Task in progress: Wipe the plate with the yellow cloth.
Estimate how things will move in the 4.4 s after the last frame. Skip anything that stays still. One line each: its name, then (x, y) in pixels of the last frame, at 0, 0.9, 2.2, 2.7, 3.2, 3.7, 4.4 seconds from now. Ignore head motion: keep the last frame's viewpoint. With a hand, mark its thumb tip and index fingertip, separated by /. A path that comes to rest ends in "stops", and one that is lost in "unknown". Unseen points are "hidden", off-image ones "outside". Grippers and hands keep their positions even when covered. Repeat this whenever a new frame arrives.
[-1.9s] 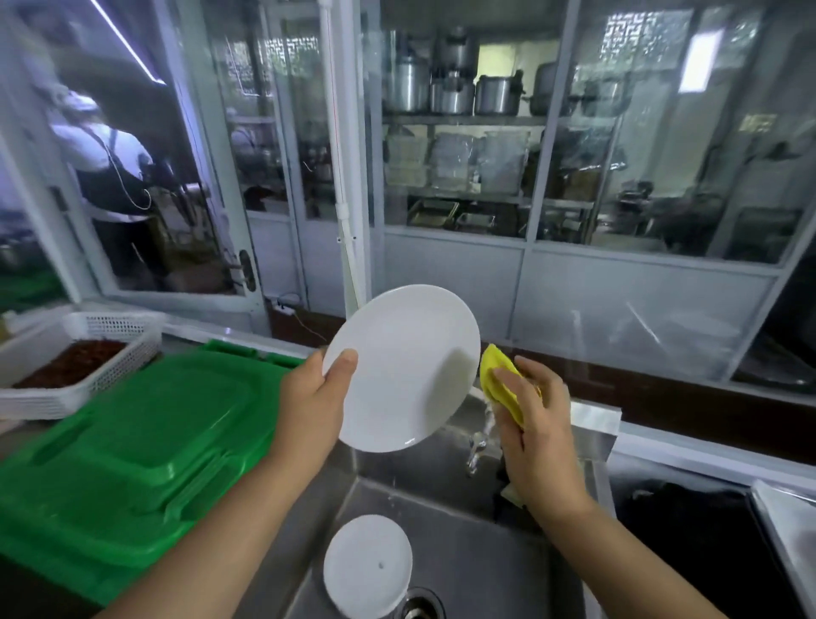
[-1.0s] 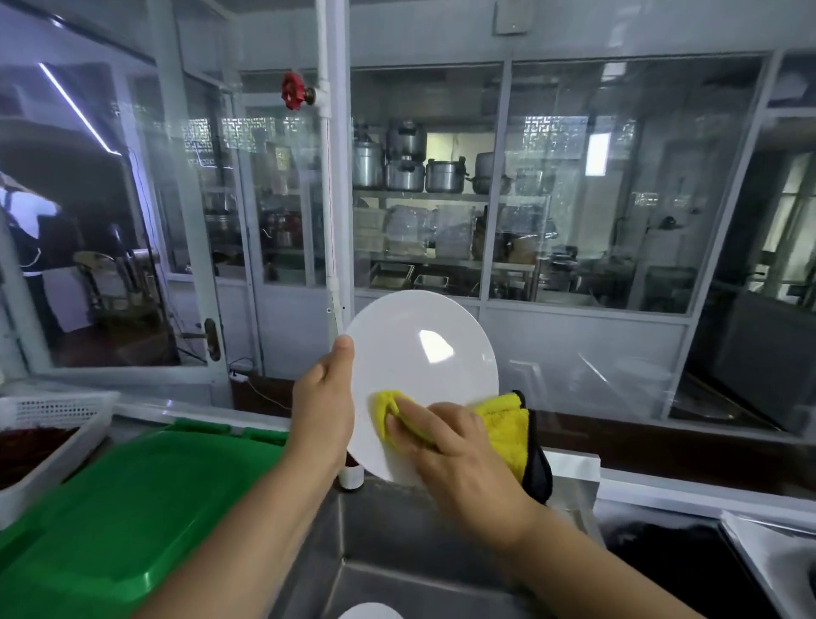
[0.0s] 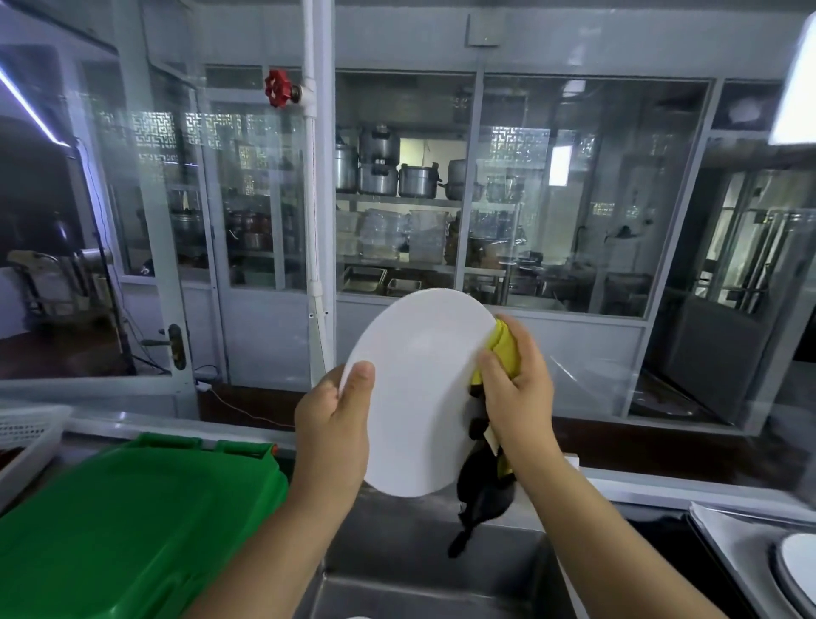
white plate: (422, 392) (455, 367) (466, 396) (448, 374) (443, 402) (435, 402) (426, 396)
yellow and black cloth: (492, 389) (515, 383) (526, 408) (523, 470) (526, 350) (534, 432) (449, 458)
left hand: (367, 365)/(394, 369) (397, 338)/(420, 356) (385, 359)/(417, 369) (355, 352)/(385, 361) (357, 353)/(382, 377) (364, 353)/(364, 370) (376, 372)/(382, 376)
right hand: (486, 351)/(493, 314) (520, 346)/(535, 313) (433, 393)/(432, 342) (442, 480)/(412, 444) (536, 363)/(531, 321) (497, 386)/(498, 370) (426, 484)/(433, 435)

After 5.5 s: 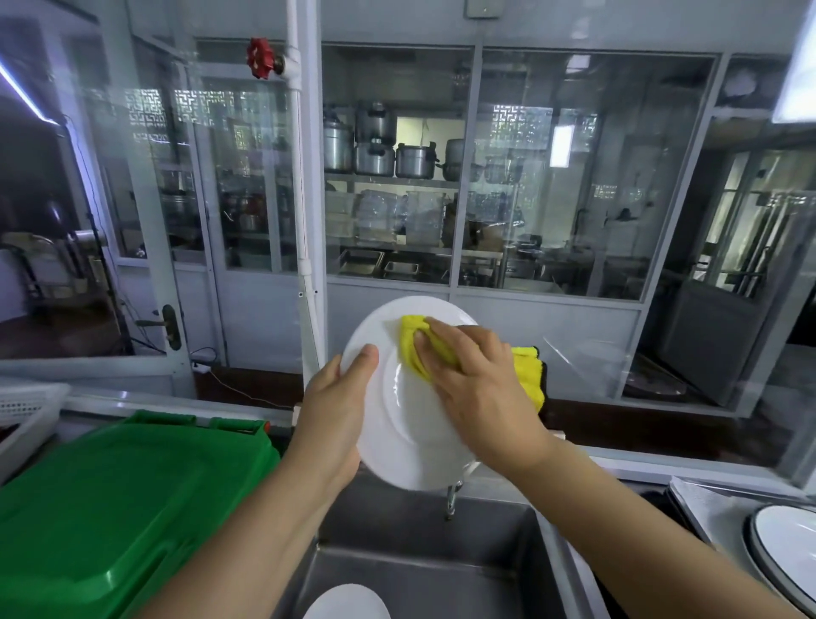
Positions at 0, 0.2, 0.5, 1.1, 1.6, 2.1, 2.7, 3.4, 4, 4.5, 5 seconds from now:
white plate: (416, 393) (407, 385) (391, 388) (402, 361) (392, 392) (399, 408) (418, 396) (403, 353) (413, 353) (421, 379) (418, 386)
yellow and black cloth: (491, 364) (481, 398) (456, 380) (462, 398) (479, 396) (473, 372) (499, 390) (462, 394) (462, 414) (523, 441) (524, 439)
left hand: (373, 343)/(385, 342) (359, 336)/(370, 340) (346, 340)/(356, 346) (379, 334)/(391, 331) (391, 342)/(386, 346) (405, 358)/(407, 362) (410, 360)/(410, 360) (353, 326)/(362, 330) (359, 341)/(369, 344) (366, 343)/(371, 350) (354, 342)/(376, 360)
right hand: (431, 367)/(421, 333) (409, 418)/(386, 387) (455, 388)/(435, 366) (468, 312)/(455, 309) (433, 368)/(456, 329) (431, 371)/(443, 314) (452, 362)/(468, 322) (448, 412)/(459, 363) (461, 430)/(439, 394) (480, 378)/(479, 349) (440, 429)/(428, 412)

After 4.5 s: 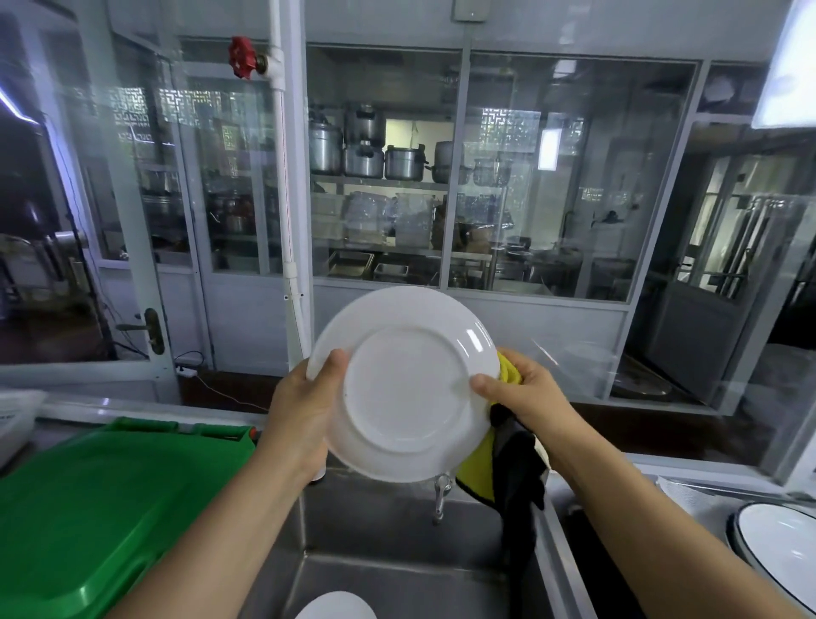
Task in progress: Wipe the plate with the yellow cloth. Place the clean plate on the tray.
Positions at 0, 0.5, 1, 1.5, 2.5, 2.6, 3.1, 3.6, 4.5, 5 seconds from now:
white plate: (404, 384) (401, 391) (368, 404) (299, 392) (323, 428) (371, 438) outside outside outside outside
yellow and black cloth: (507, 447) (509, 444) (447, 376) (402, 424) (456, 421) (478, 460) outside outside outside outside
left hand: (347, 348)/(353, 355) (336, 347)/(360, 365) (317, 360)/(348, 355) (278, 358)/(310, 361) (335, 393)/(356, 390) (365, 400)/(382, 396) (650, 493)/(678, 493) outside outside outside
right hand: (464, 383)/(464, 353) (424, 435)/(412, 417) (438, 398)/(439, 364) (302, 453)/(287, 393) (455, 447)/(449, 397) (478, 490)/(469, 440) outside outside outside outside

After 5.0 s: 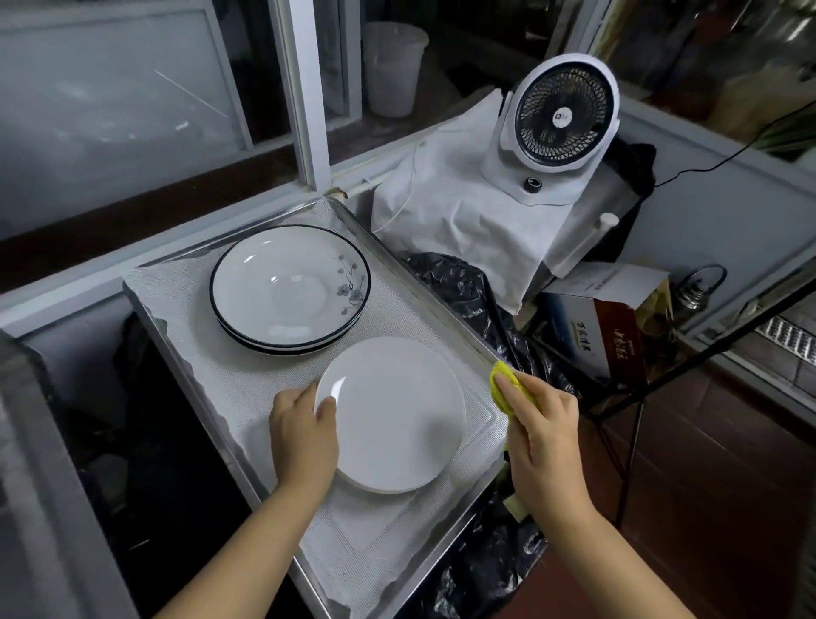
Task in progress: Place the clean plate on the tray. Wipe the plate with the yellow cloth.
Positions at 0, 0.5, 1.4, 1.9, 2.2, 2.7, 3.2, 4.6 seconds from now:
white plate: (389, 413) (356, 441) hidden hidden hidden hidden hidden hidden
yellow and black cloth: (505, 385) (367, 358) outside outside outside outside outside hidden
left hand: (323, 398)/(328, 386) (236, 412)/(236, 391) outside outside outside outside outside unknown
right hand: (518, 421)/(498, 372) (408, 392)/(356, 342) outside outside outside outside outside unknown

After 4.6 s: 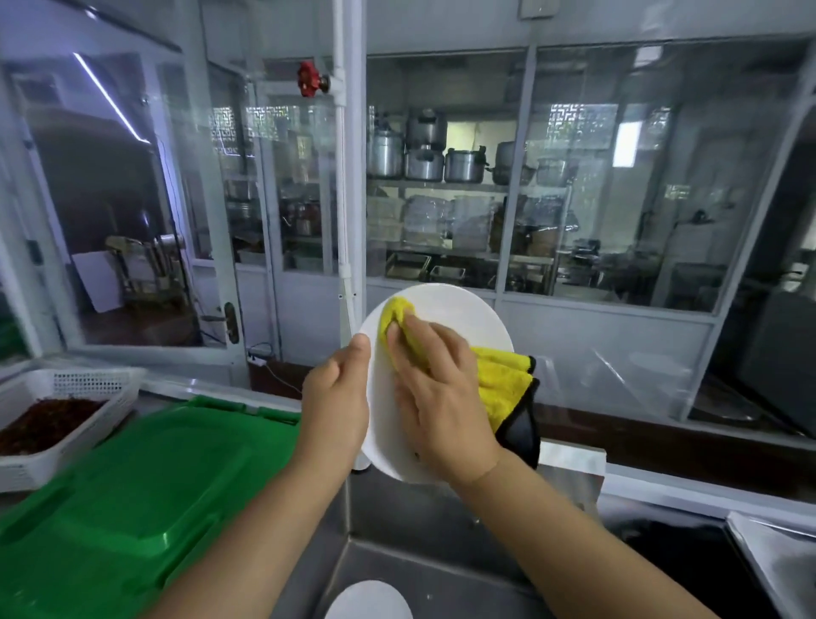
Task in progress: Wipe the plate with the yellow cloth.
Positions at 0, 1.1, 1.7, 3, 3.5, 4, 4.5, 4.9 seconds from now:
yellow and black cloth: (491, 380) (471, 377) (489, 383) (544, 356) (526, 368) (493, 430) (517, 385) (511, 389)
white plate: (431, 383) (412, 383) (434, 427) (440, 393) (448, 375) (427, 348) (427, 372) (435, 373)
left hand: (358, 333)/(377, 363) (357, 341)/(374, 366) (416, 352)/(395, 387) (382, 329)/(410, 345) (375, 319)/(407, 333) (339, 310)/(369, 325) (340, 330)/(368, 346) (379, 346)/(358, 343)
right hand: (394, 367)/(393, 327) (466, 324)/(466, 283) (448, 345)/(439, 315) (468, 326)/(480, 290) (446, 338)/(463, 294) (419, 441)/(406, 398) (502, 341)/(491, 321) (493, 368)/(487, 360)

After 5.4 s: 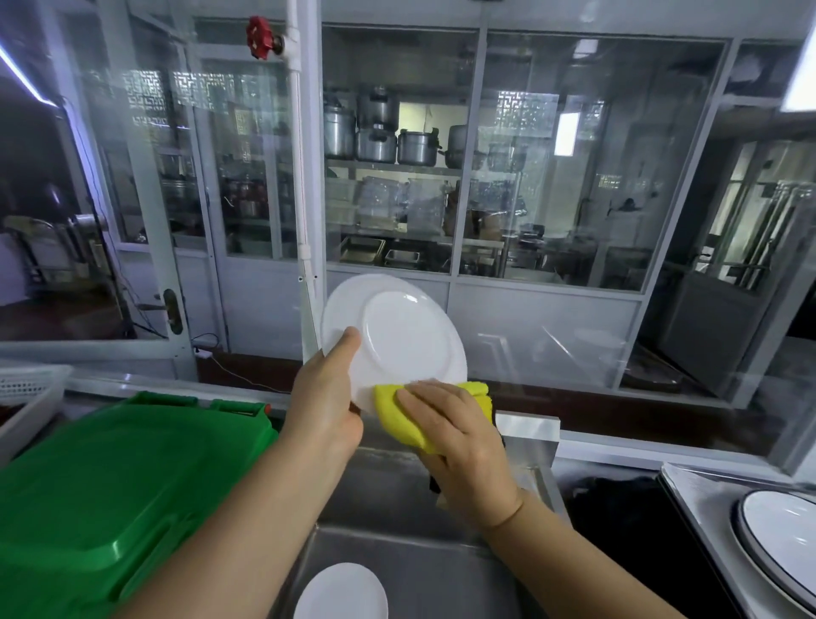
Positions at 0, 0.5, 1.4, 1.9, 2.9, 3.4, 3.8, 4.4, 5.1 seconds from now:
yellow and black cloth: (421, 412) (482, 364) (471, 392) (490, 349) (468, 345) (483, 363) (497, 383) (477, 355) (492, 396)
white plate: (394, 351) (408, 365) (405, 370) (420, 426) (414, 402) (413, 353) (414, 368) (425, 394) (419, 326)
left hand: (353, 325)/(358, 334) (368, 326)/(380, 332) (361, 325)/(368, 330) (420, 357)/(423, 369) (417, 368)/(408, 356) (402, 318)/(407, 305) (399, 345)/(400, 323) (414, 344)/(422, 340) (364, 308)/(378, 321)
right hand: (419, 418)/(406, 386) (406, 350)/(411, 304) (409, 410)/(385, 379) (407, 331)/(387, 308) (428, 367)/(441, 298) (456, 332)/(482, 281) (458, 352)/(482, 306) (461, 303)/(444, 277) (382, 391)/(381, 333)

